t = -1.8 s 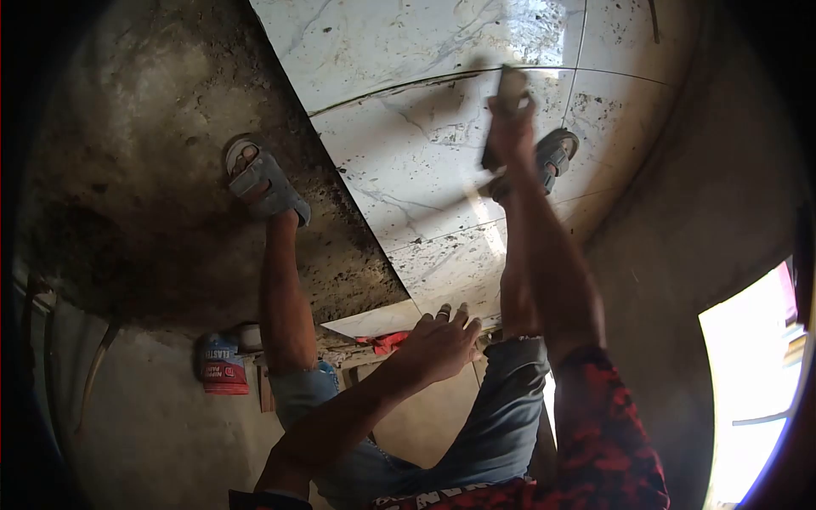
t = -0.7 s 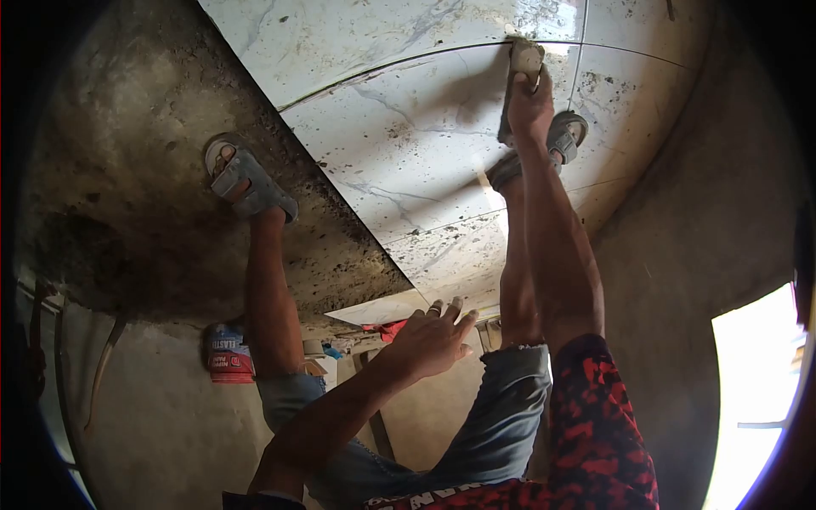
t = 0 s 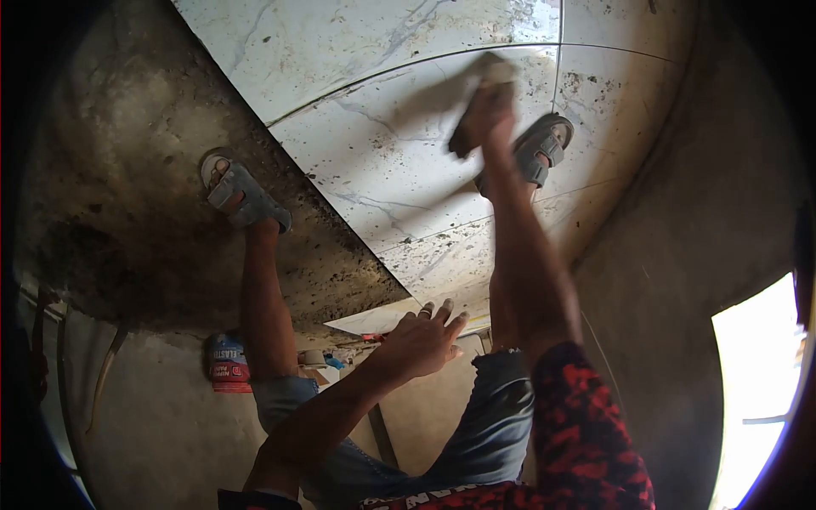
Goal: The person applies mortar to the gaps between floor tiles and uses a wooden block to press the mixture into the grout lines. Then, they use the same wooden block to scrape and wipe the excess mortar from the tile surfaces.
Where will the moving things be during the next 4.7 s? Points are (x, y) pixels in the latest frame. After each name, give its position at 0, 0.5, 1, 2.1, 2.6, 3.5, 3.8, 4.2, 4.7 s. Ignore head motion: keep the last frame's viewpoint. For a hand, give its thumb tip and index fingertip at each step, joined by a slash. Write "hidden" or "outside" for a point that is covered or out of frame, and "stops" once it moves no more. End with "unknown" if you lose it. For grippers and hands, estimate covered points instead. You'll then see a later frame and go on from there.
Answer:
wooden block (scrub brush): (481, 108) (464, 104) (372, 140) (413, 91) (369, 87) (381, 70) (332, 92) (292, 113) (290, 134)
left hand: (456, 347)/(460, 307) (455, 363)/(460, 323) (449, 381)/(456, 342) (454, 383)/(462, 343) (455, 387)/(462, 342) (454, 377)/(464, 332) (456, 370)/(463, 325) stops
right hand: (480, 82)/(487, 82) (454, 77)/(483, 71) (369, 122)/(378, 93) (404, 90)/(402, 67) (365, 86)/(352, 56) (379, 80)/(332, 69) (332, 96)/(282, 94) (278, 121)/(241, 113) (277, 138)/(242, 123)

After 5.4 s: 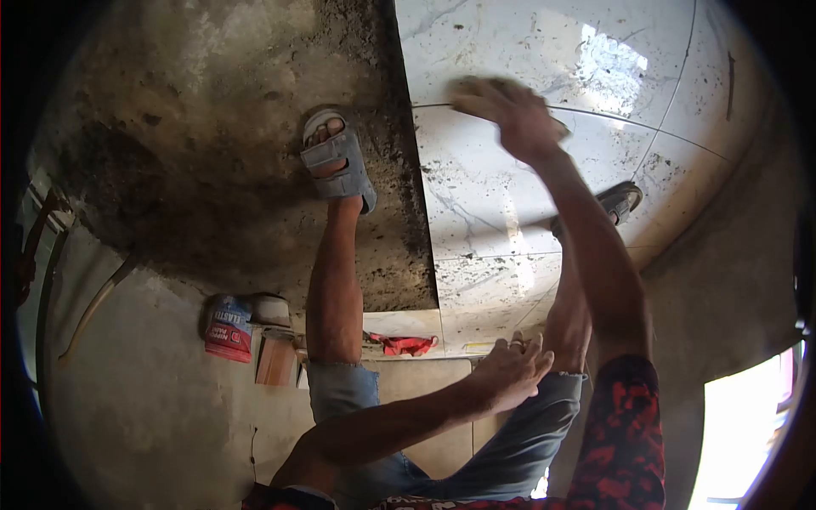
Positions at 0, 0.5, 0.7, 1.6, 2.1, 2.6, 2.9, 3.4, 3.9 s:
wooden block (scrub brush): (507, 111) (512, 115) (467, 105) (442, 105) (419, 105) (464, 237) (472, 164) (449, 136) (633, 116)
left hand: (530, 387)/(546, 347) (530, 384)/(545, 345) (530, 385)/(545, 346) (523, 394)/(537, 359) (522, 396)/(533, 361) (520, 395)/(531, 367) (517, 398)/(533, 365) (521, 380)/(533, 344) (530, 384)/(543, 347)
right hand: (497, 106)/(457, 89) (509, 115)/(467, 93) (462, 106)/(427, 81) (430, 102)/(393, 87) (417, 94)/(410, 83) (442, 245)/(437, 241) (470, 160)/(461, 152) (460, 134)/(443, 115) (636, 123)/(626, 99)

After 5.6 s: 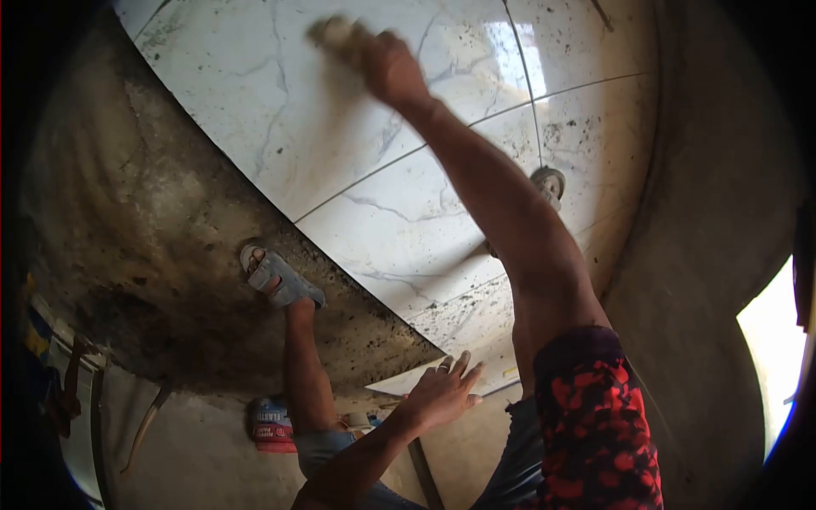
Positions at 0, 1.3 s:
wooden block (scrub brush): (357, 51) (128, 208)
left hand: (478, 396)/(481, 359) (358, 404)/(358, 362)
right hand: (359, 52)/(361, 41) (130, 201)/(114, 176)

